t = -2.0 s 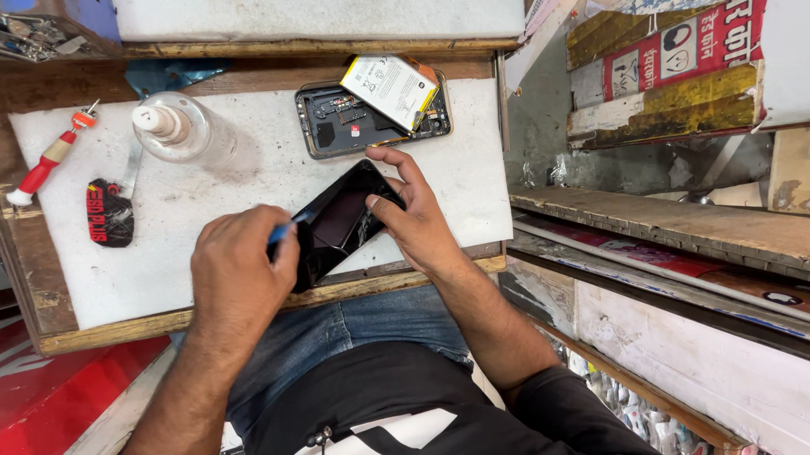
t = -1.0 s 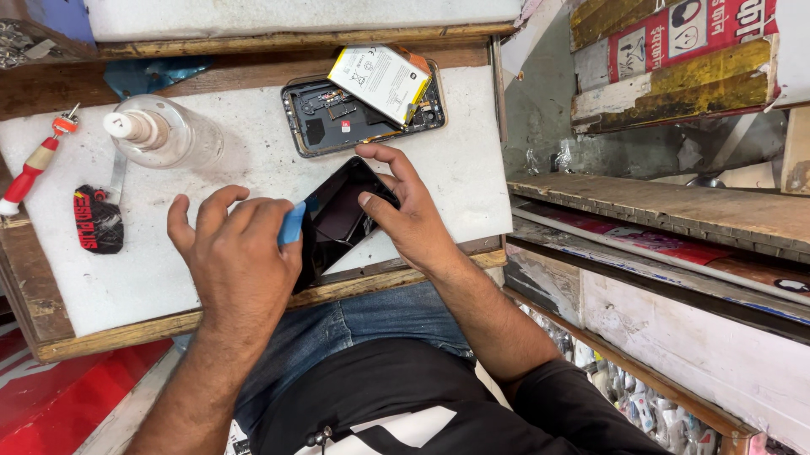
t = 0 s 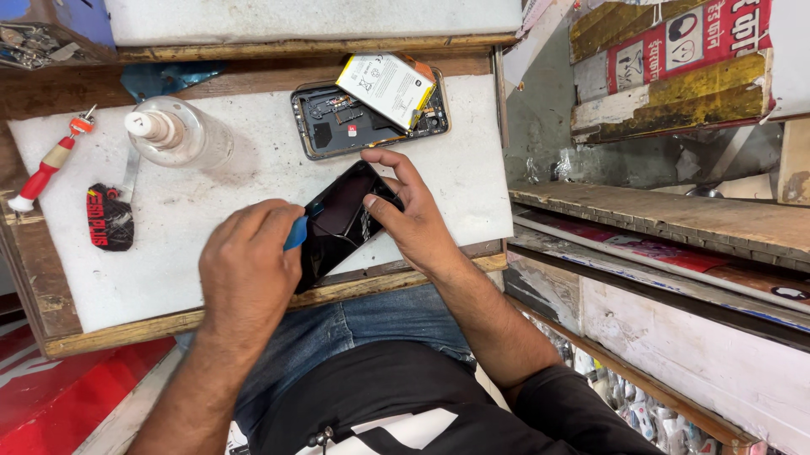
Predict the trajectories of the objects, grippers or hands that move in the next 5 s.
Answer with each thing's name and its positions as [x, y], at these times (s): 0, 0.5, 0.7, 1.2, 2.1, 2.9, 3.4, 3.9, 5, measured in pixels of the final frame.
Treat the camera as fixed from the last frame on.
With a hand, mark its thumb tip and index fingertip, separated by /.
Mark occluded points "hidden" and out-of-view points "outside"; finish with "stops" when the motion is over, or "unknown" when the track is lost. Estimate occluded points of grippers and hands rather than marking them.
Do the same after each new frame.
black phone screen: [335, 224] [337, 223] [337, 223] [337, 224] [339, 224] [338, 226] [334, 228] [352, 220] [343, 224]
blue plastic sheet: [296, 233] [287, 230] [292, 231] [297, 230] [313, 220] [303, 230] [286, 248] [338, 203] [321, 219]
left hand: [294, 232]/[294, 209] [292, 225]/[283, 214] [296, 226]/[286, 216] [300, 223]/[288, 212] [315, 218]/[303, 201] [303, 228]/[294, 210] [288, 247]/[279, 224] [334, 204]/[329, 191] [317, 223]/[309, 208]

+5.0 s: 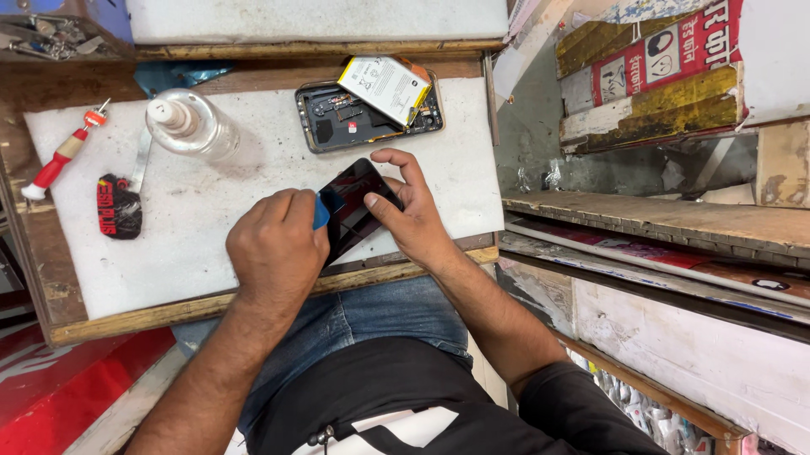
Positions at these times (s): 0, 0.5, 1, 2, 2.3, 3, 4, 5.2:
black phone screen: [342, 217] [342, 220] [335, 221] [360, 217] [367, 211] [349, 219] [355, 215] [365, 213]
blue plastic sheet: [320, 212] [316, 212] [277, 236] [349, 193] [354, 184] [330, 199] [337, 190] [356, 178]
left hand: [317, 217]/[309, 200] [309, 222]/[306, 206] [282, 231]/[274, 221] [342, 208]/[335, 189] [349, 203]/[341, 181] [324, 216]/[320, 196] [327, 203]/[327, 191] [344, 191]/[345, 175]

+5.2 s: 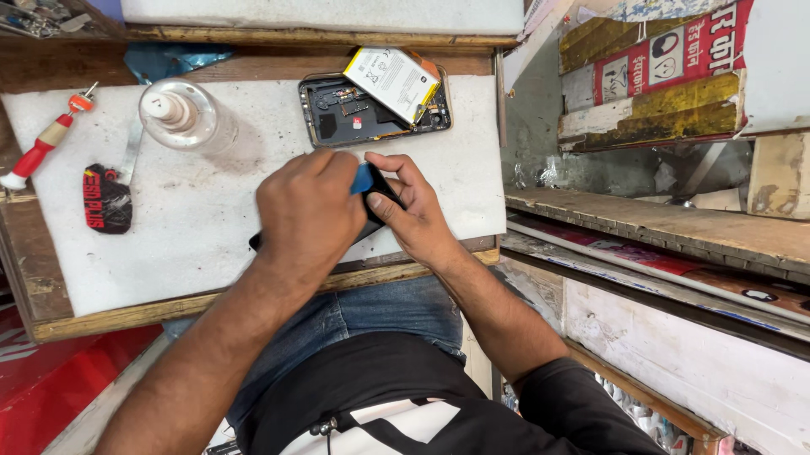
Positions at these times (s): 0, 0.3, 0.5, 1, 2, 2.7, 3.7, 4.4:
black phone screen: [367, 212] [355, 218] [351, 222] [368, 218] [328, 221] stops
blue plastic sheet: [362, 179] [359, 170] [361, 160] [373, 171] [197, 213] [189, 225] stops
black and red foil pry card: [108, 198] [108, 198] [108, 198] [108, 198] [108, 198] hidden hidden [309, 191]
left hand: [347, 190]/[349, 173] [353, 174]/[360, 161] [360, 167]/[354, 164] [358, 174]/[361, 162] [196, 243]/[185, 204] [274, 219]/[271, 209] [310, 189]/[313, 179] [314, 189]/[309, 180]

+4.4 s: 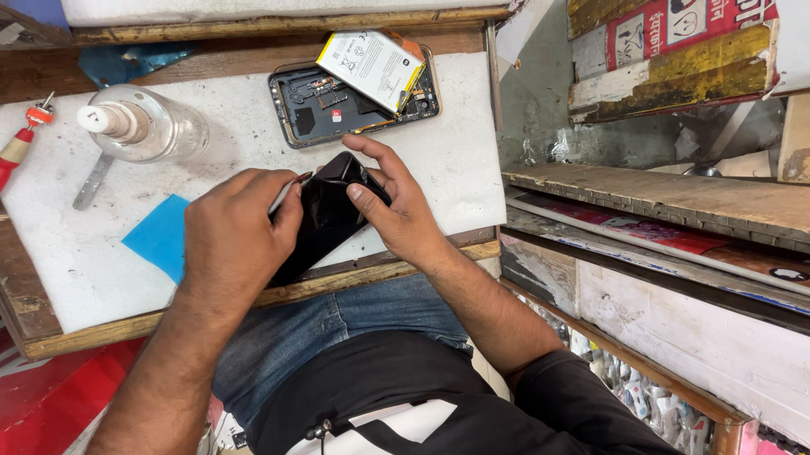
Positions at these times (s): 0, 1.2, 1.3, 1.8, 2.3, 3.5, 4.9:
black phone screen: [321, 217] [332, 215] [329, 218] [333, 214] [349, 212] [336, 208] [337, 186]
black and red foil pry card: [287, 193] [309, 204] [305, 209] [304, 203] [331, 191] hidden [319, 161]
left hand: [297, 189]/[292, 179] [324, 203]/[297, 196] [315, 211]/[295, 203] [315, 212]/[296, 191] [322, 202]/[318, 191] [312, 170]/[309, 161] [311, 166]/[302, 144]
right hand: [350, 190]/[350, 142] [352, 195]/[356, 144] [352, 195]/[357, 144] [353, 191]/[357, 143] [355, 197]/[362, 151] [364, 175]/[374, 120] [350, 156]/[341, 113]

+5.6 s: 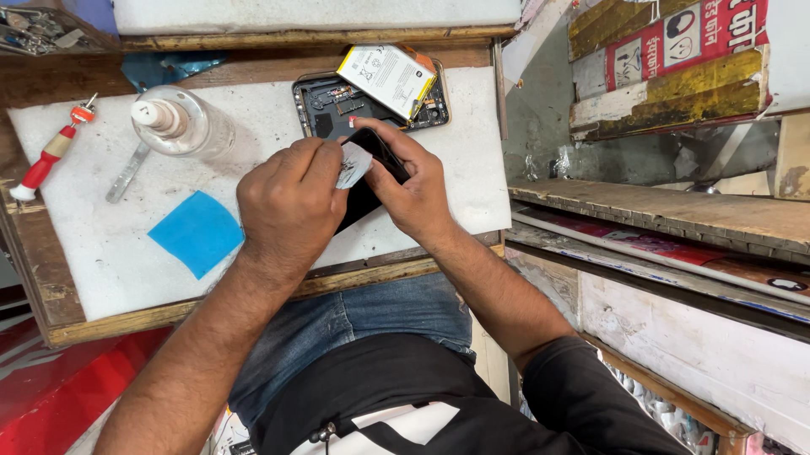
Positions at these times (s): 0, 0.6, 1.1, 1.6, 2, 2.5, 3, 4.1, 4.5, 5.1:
black phone screen: [361, 187] [363, 186] [327, 190] [324, 180] [319, 187] [313, 198] stops
black and red foil pry card: [352, 166] [350, 166] [302, 193] [256, 218] [221, 238] [132, 183] [165, 184] stops
clear spray bottle: [177, 123] [177, 123] [185, 122] outside outside stops
left hand: [332, 168]/[331, 149] [329, 156]/[328, 147] [233, 149]/[220, 141] outside [228, 233]/[217, 220] [153, 186]/[118, 182] [20, 5]/outside outside/[33, 7] outside/[44, 2] outside/[28, 1]
right hand: [366, 164]/[358, 122] [366, 161]/[356, 121] [361, 157]/[352, 120] [365, 144]/[362, 101] [363, 144]/[360, 110] [343, 158]/[335, 118] [347, 161]/[335, 121] [351, 166]/[340, 128] [352, 168]/[342, 131] [350, 164]/[339, 123]

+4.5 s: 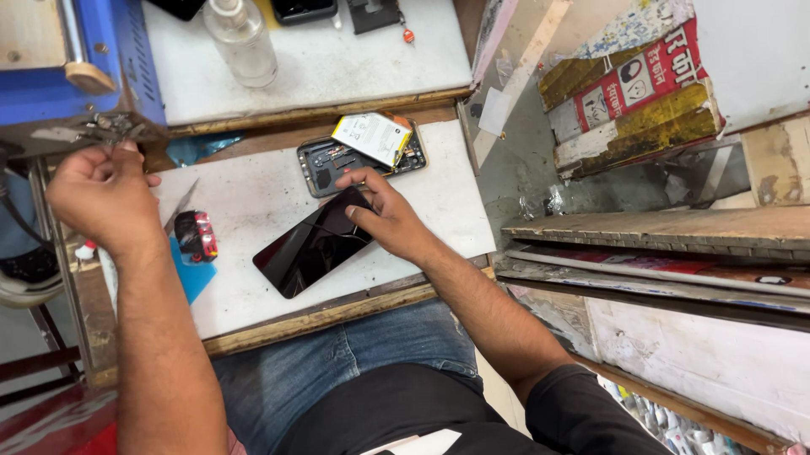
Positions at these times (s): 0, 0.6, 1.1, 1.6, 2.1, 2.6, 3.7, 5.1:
black phone screen: [314, 243] [315, 243] [316, 239] [331, 232] [334, 229] [343, 226] [338, 229] [349, 230]
small razor blade: hidden [108, 144] [218, 215] [319, 202] [320, 192] hidden [327, 193] hidden
left hand: [125, 102]/[119, 111] [113, 99]/[109, 111] [226, 220]/[216, 197] [310, 208]/[308, 201] [315, 198]/[309, 192] [321, 200]/[316, 198] [323, 198]/[319, 193] [341, 186]/[334, 186]

